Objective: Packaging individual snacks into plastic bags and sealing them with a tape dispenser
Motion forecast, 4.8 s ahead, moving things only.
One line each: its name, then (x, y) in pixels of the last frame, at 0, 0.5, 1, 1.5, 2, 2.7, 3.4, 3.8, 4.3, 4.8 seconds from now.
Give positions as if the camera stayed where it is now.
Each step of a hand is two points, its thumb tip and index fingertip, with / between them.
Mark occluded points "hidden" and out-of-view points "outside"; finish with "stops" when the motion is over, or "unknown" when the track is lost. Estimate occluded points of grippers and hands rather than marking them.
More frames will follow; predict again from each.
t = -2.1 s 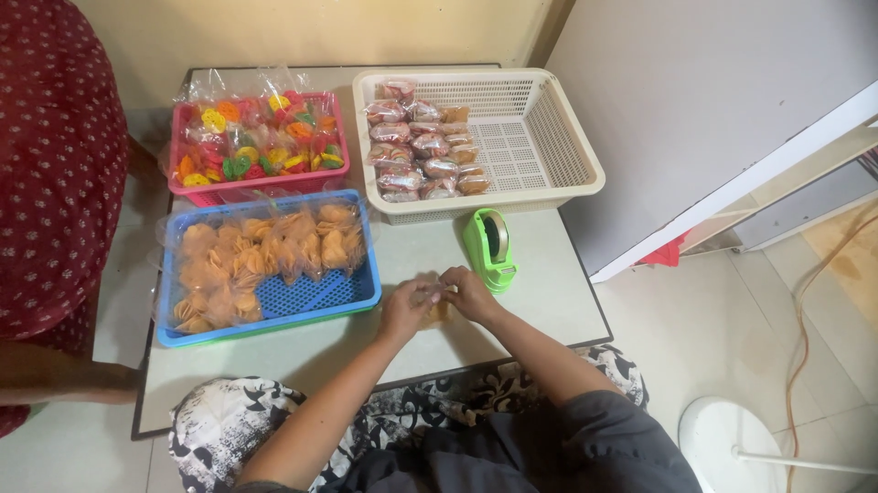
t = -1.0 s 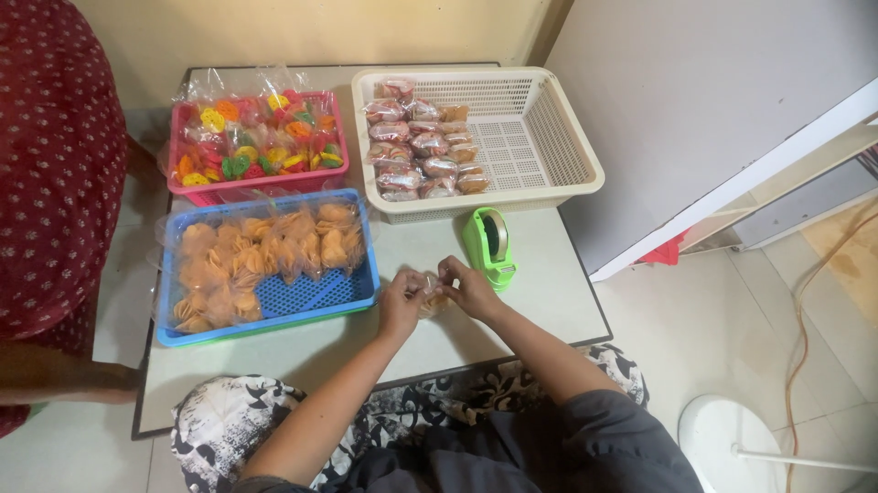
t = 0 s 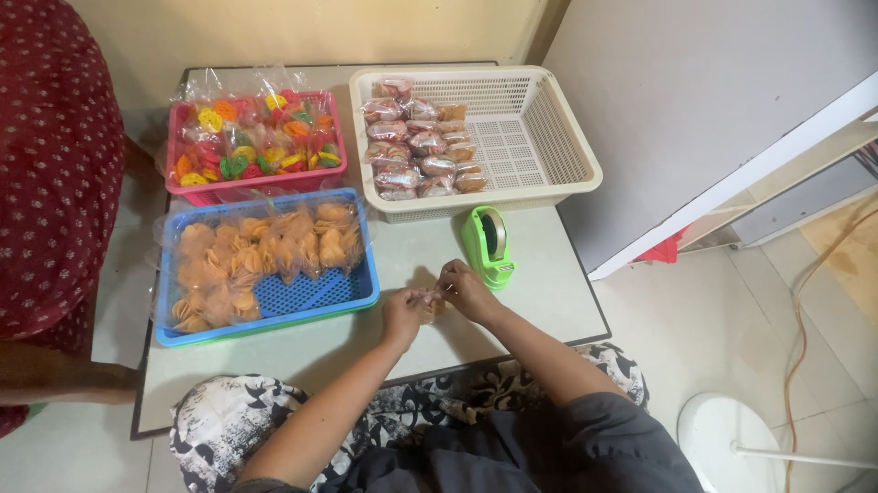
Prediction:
clear bag of orange snacks: (429, 304) (430, 296) (433, 299) (440, 302) (429, 286) (426, 276) stops
left hand: (426, 300)/(427, 298) (429, 293)/(423, 296) (431, 297)/(422, 292) (438, 302)/(439, 288) (430, 283)/(418, 272) (431, 291)/(431, 273) stops
right hand: (439, 296)/(439, 291) (436, 291)/(445, 291) (441, 296)/(447, 300) (444, 310)/(440, 287) (436, 292)/(431, 278) (432, 282)/(432, 265) (501, 259)/(505, 260) (507, 260)/(507, 261) (508, 271)/(508, 276) (512, 277)/(512, 280)

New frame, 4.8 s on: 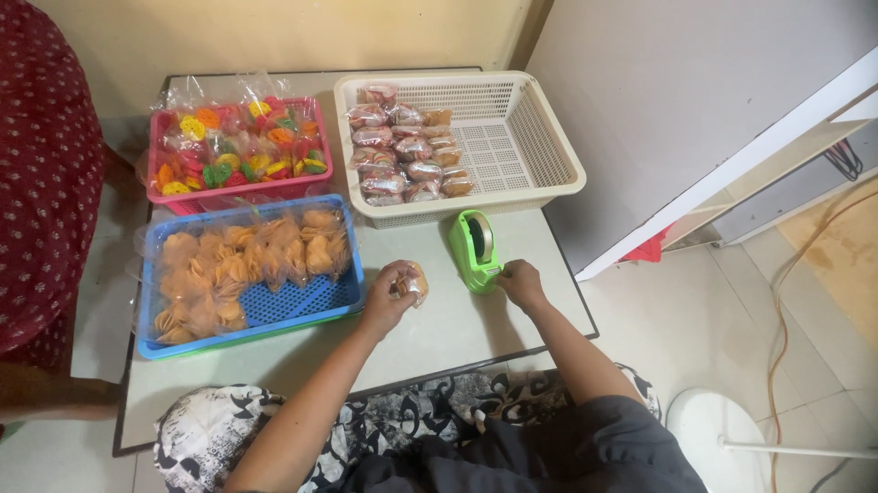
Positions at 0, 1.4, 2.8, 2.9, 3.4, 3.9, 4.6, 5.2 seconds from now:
clear bag of orange snacks: (412, 282) (412, 290) (420, 272) (417, 263) (466, 202) (467, 171) (460, 182) (458, 173)
left hand: (416, 294)/(417, 277) (424, 305)/(424, 284) (420, 275)/(413, 244) (418, 266)/(403, 235) (452, 216)/(454, 194) (450, 182)/(451, 170) (445, 191)/(447, 187) (421, 238)/(429, 228)
right hand: (501, 279)/(501, 282) (428, 297)/(413, 249) (431, 266)/(431, 242) (432, 271)/(433, 236) (474, 214)/(477, 194) (481, 181)/(483, 156) (474, 192)/(476, 175) (447, 202)/(443, 184)

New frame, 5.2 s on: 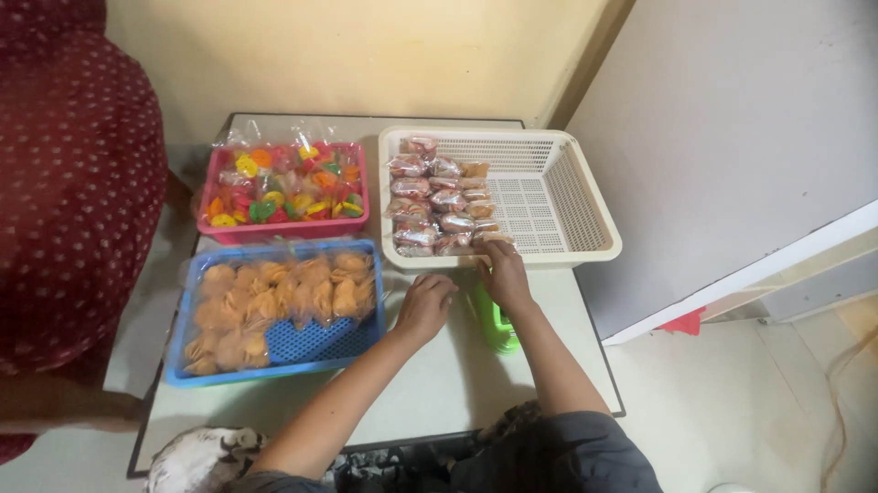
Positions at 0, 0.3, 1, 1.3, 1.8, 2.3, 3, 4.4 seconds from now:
clear bag of orange snacks: (344, 297) (344, 297) (344, 297) (344, 297) (341, 295) (351, 312) (371, 309) (444, 351)
left hand: (448, 299)/(456, 289) (386, 332)/(392, 319) (346, 331)/(344, 318) (336, 322)/(331, 318) (347, 319)/(338, 313) (364, 330)/(346, 310) (373, 328)/(359, 303) (428, 344)/(429, 341)
right hand: (477, 264)/(474, 246) (427, 287)/(420, 276) (378, 300)/(376, 294) (374, 301)/(376, 296) (371, 304)/(373, 304) (354, 317)/(351, 313) (398, 311)/(395, 274) (461, 337)/(459, 337)

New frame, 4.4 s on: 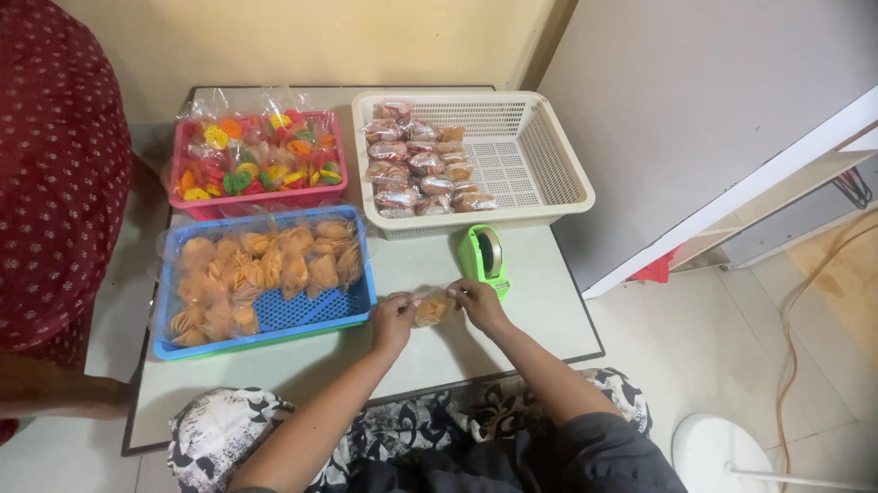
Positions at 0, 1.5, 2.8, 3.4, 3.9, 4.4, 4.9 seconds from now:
left hand: (416, 303)/(416, 301) (419, 324)/(421, 325) (432, 317)/(425, 307) (423, 311)/(423, 310) (425, 304)/(423, 303) (429, 304)/(427, 304) (430, 305)/(431, 305)
right hand: (448, 294)/(445, 294) (440, 302)/(436, 294) (446, 306)/(445, 304) (442, 309)/(435, 285) (441, 303)/(438, 285) (440, 298)/(438, 293) (432, 319)/(433, 306)

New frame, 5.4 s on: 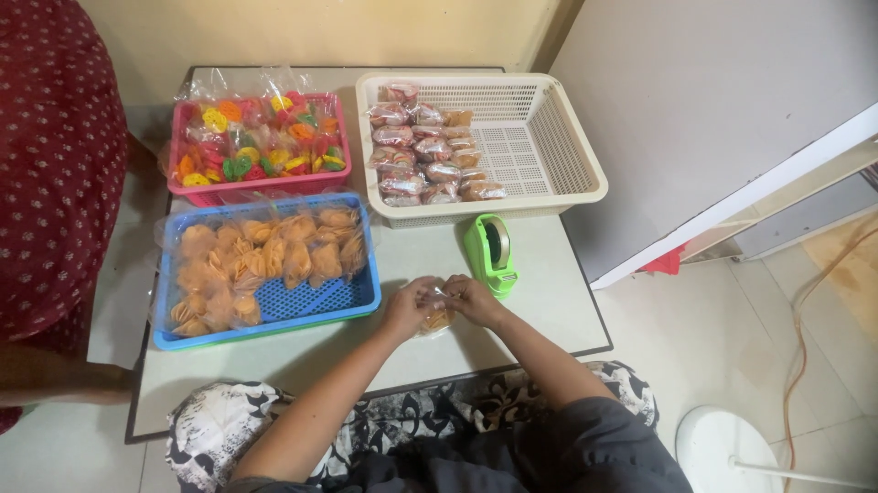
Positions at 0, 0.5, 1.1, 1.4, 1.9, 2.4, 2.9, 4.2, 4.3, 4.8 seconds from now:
clear bag of orange snacks: (436, 315) (436, 310) (437, 308) (436, 307) (438, 306) (437, 304) (439, 304) (436, 297) (438, 297) (427, 295)
left hand: (440, 309)/(436, 281) (432, 303)/(432, 299) (431, 298)/(427, 283) (433, 304)/(433, 295) (425, 300)/(422, 298) (433, 299)/(429, 306) (431, 304)/(428, 307) (440, 307)/(442, 287) (439, 309)/(443, 288) (430, 303)/(435, 281)
right hand: (437, 308)/(442, 304) (441, 302)/(442, 296) (441, 300)/(440, 293) (444, 305)/(443, 294) (440, 298)/(443, 295) (440, 301)/(445, 306) (441, 310)/(448, 305) (436, 298)/(449, 271) (435, 299)/(447, 273) (508, 268)/(511, 270)

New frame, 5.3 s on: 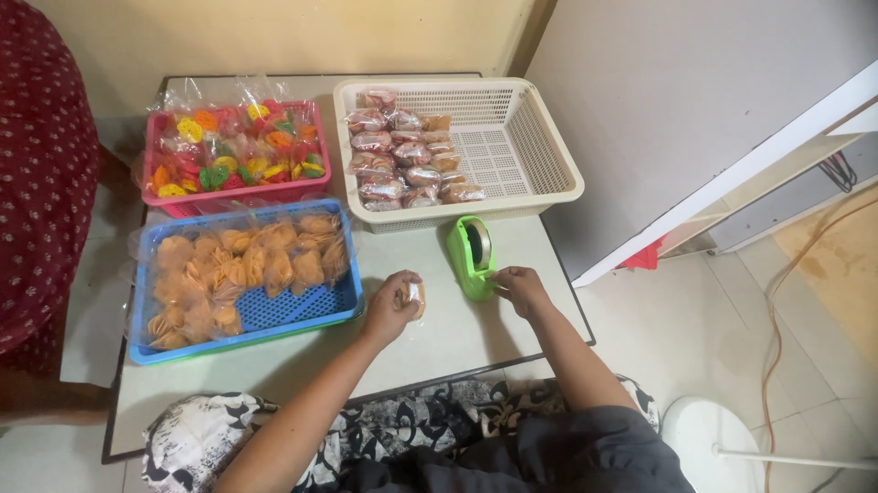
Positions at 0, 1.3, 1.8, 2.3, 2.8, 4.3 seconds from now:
clear bag of orange snacks: (413, 297) (418, 301) (419, 300) (422, 305) (428, 305) (468, 164)
left hand: (414, 305)/(418, 282) (418, 311)/(424, 287) (420, 313)/(427, 288) (426, 316)/(435, 295) (429, 315)/(436, 289) (450, 174)/(460, 155)
right hand: (491, 276)/(491, 279) (442, 297)/(435, 289) (429, 304)/(423, 251) (432, 305)/(426, 253) (427, 298)/(430, 261) (483, 179)/(489, 154)

